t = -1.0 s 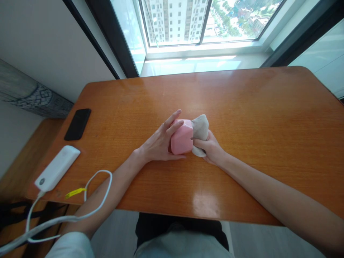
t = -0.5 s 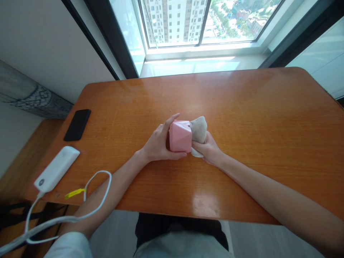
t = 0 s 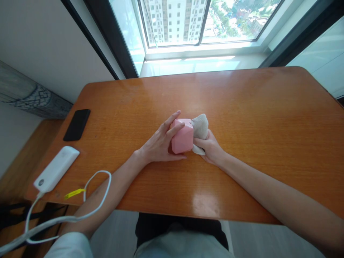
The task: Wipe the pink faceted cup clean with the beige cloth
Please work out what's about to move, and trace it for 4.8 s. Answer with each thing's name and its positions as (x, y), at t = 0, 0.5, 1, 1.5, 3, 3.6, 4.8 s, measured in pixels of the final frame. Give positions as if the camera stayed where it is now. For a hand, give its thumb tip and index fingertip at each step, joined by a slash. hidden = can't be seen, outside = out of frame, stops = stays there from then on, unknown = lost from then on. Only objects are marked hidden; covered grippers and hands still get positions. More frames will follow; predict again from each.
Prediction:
left hand: (185, 159)/(183, 123) (187, 159)/(185, 121) (188, 153)/(180, 120) (186, 138)/(178, 125) (187, 157)/(193, 148) (182, 155)/(192, 145) (186, 143)/(182, 121)
right hand: (185, 142)/(186, 133) (185, 143)/(186, 134) (183, 142)/(184, 137) (182, 144)/(181, 136) (183, 145)/(183, 138) (182, 144)/(181, 137) (182, 146)/(181, 141)

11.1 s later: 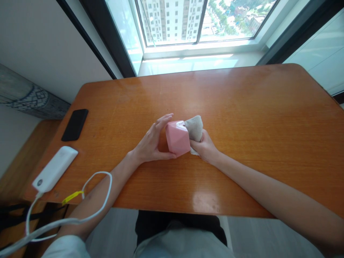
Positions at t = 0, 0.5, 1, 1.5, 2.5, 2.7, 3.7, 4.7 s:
left hand: (175, 162)/(172, 119) (175, 155)/(178, 129) (178, 158)/(175, 121) (175, 163)/(173, 124) (177, 157)/(173, 120) (176, 163)/(173, 118) (176, 156)/(172, 120) (175, 155)/(172, 120)

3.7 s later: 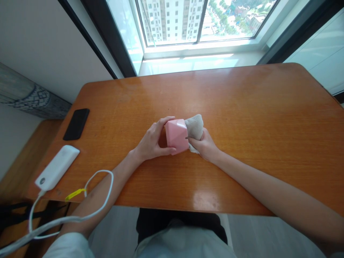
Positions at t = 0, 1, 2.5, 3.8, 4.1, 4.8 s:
left hand: (177, 154)/(173, 119) (176, 154)/(173, 119) (177, 160)/(180, 132) (177, 161)/(179, 128) (179, 159)/(177, 121) (177, 158)/(179, 132)

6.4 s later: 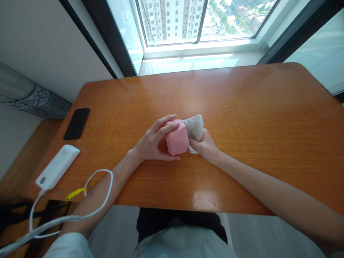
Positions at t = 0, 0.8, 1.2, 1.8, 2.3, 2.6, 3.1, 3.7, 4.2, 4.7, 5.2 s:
left hand: (179, 162)/(179, 124) (176, 160)/(181, 134) (180, 161)/(180, 125) (176, 162)/(179, 130) (178, 162)/(177, 122) (175, 162)/(175, 118) (180, 157)/(176, 120) (180, 158)/(175, 116) (178, 153)/(175, 117) (159, 126)/(168, 121) (168, 130)/(168, 124)
right hand: (182, 140)/(179, 134) (182, 140)/(182, 139) (182, 142)/(180, 139) (183, 142)/(178, 136) (183, 144)/(181, 142) (184, 145)/(184, 145) (183, 138)/(186, 133) (183, 140)/(182, 133) stops

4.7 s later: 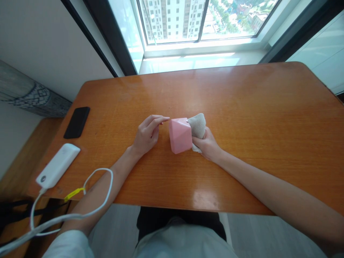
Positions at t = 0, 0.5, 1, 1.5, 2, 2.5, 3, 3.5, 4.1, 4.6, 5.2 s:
left hand: (160, 125)/(169, 120) (169, 129)/(169, 123) (166, 130)/(173, 118) (170, 135)/(179, 121) (173, 134)/(180, 120) (169, 129)/(181, 119) (169, 127)/(179, 117) (169, 127)/(176, 119) (169, 129)/(176, 123) (171, 133)/(176, 118) (171, 139)/(184, 131)

